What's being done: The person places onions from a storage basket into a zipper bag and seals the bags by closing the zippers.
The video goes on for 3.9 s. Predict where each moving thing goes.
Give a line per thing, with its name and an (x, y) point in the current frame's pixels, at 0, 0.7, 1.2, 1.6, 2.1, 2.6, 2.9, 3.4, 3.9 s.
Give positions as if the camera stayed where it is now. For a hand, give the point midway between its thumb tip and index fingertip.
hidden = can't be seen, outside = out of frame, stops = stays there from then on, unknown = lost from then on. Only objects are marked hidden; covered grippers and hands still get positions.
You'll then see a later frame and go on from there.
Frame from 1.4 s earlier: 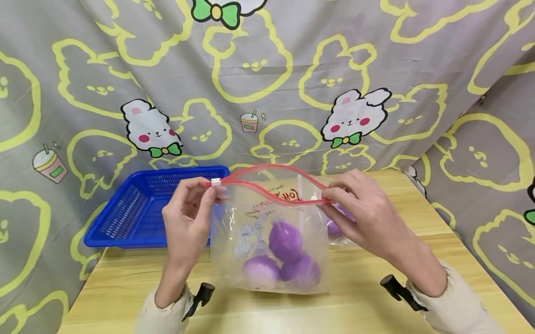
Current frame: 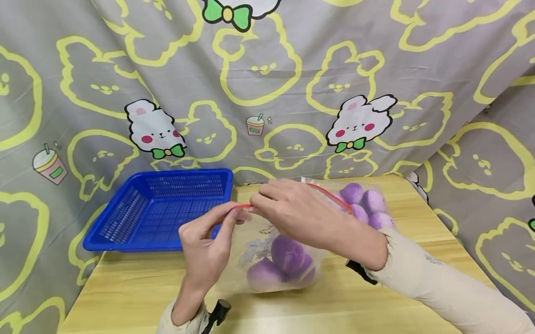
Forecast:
clear red-zipper bag of purple onions: (278, 245) (273, 244) (275, 242) (274, 239) (273, 237) (269, 232) (269, 231) (274, 231) (276, 230)
left hand: (240, 210) (236, 207) (235, 205) (232, 204) (230, 203) (224, 200) (221, 199) (214, 198) (210, 193)
right hand: (257, 213) (264, 209) (273, 206) (284, 203) (297, 201) (314, 199) (323, 199) (344, 201) (339, 192)

